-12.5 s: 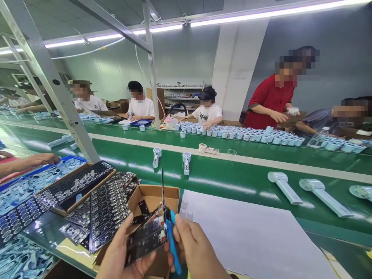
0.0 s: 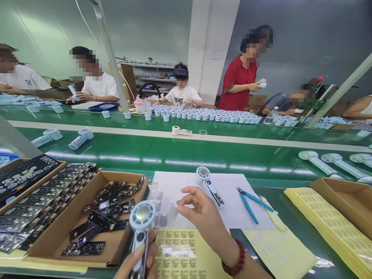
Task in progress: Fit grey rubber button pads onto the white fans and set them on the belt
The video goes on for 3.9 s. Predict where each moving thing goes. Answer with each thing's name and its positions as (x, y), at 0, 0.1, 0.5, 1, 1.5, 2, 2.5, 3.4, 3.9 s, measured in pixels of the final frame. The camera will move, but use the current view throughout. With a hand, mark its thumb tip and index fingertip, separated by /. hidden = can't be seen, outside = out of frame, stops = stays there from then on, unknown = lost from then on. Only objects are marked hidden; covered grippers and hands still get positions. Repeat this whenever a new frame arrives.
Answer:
white handheld fan: hidden hidden (166, 227) (166, 223) (167, 233) (169, 244) (170, 247) (165, 215) (152, 159)
grey rubber pad: (173, 211) (179, 244) (170, 250) (170, 244) (163, 274) hidden hidden hidden hidden
right hand: (176, 208)/(179, 196) (180, 232)/(184, 210) (178, 255)/(178, 222) (176, 248)/(177, 221) (204, 226)/(206, 204) (223, 250)/(222, 260) (211, 272)/(213, 278) (174, 241)/(174, 245) (171, 215)/(170, 198)

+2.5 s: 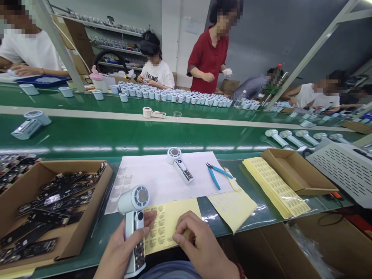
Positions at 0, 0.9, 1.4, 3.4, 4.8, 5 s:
white handheld fan: (135, 226) (128, 198) (110, 141) (165, 129) stops
white handheld fan: (180, 164) (180, 164) (180, 164) (114, 214) (121, 217) (128, 218)
grey rubber pad: hidden hidden hidden (129, 164) (126, 235) (129, 243)
left hand: (152, 222)/(149, 212) (125, 192)/(133, 184) (123, 153)/(124, 143) (118, 206)/(128, 204) (131, 197)/(128, 203) (137, 203)/(135, 203)
right hand: (177, 236)/(178, 241) (137, 220)/(137, 223) (139, 197)/(138, 182) (131, 153)/(138, 151) (128, 241)/(138, 201) (140, 228)/(159, 184)

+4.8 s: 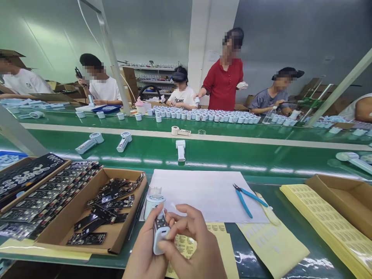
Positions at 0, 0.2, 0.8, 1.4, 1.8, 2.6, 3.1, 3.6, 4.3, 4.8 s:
white handheld fan: (158, 222) (164, 225) (163, 226) (163, 213) (160, 201) (157, 140) (181, 146) stops
white handheld fan: (124, 141) (124, 141) (124, 141) (124, 141) (124, 141) (124, 141) (144, 131) (146, 131) (169, 212) (163, 214)
grey rubber pad: (162, 241) (164, 250) hidden hidden hidden hidden hidden hidden hidden hidden
grey rubber pad: hidden hidden hidden hidden hidden hidden hidden (164, 204) (168, 233) (166, 235)
left hand: (164, 206)/(162, 211) (169, 213)/(168, 212) (177, 237)/(172, 225) (159, 203)/(165, 202) (159, 201)/(162, 194) (161, 144)/(160, 146) (145, 140)/(141, 139) (140, 148)/(149, 150) (171, 201)/(170, 203) (168, 203)/(167, 206)
right hand: (165, 247)/(172, 210) (174, 238)/(189, 197) (196, 228)/(197, 234) (171, 238)/(174, 239) (167, 227)/(166, 229) unknown

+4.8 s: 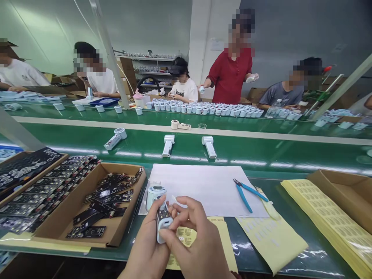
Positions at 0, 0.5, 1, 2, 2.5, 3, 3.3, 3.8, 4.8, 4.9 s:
white handheld fan: (160, 212) (163, 221) (166, 219) (155, 154) (159, 135) (164, 139) stops
white handheld fan: (115, 139) (115, 139) (115, 139) (115, 139) (115, 139) (135, 132) (134, 126) (162, 197) (160, 209) (162, 211)
grey rubber pad: hidden hidden hidden hidden hidden hidden (158, 178) (169, 228) (163, 226) (164, 227)
left hand: (166, 198)/(165, 202) (174, 222)/(173, 215) (181, 220)/(176, 213) (160, 176)/(159, 162) (158, 134)/(156, 136) (137, 134)/(135, 136) (132, 134)/(143, 138) (168, 189)/(168, 191) (167, 195)/(162, 201) (168, 198)/(165, 202)
right hand: (166, 231)/(173, 201) (195, 220)/(195, 226) (191, 223)/(192, 228) (178, 179)/(176, 181) (162, 191)/(154, 177) (162, 193)/(153, 179) (161, 173)/(165, 167) (171, 223)/(180, 198) (166, 228)/(169, 205) (163, 232)/(172, 199)

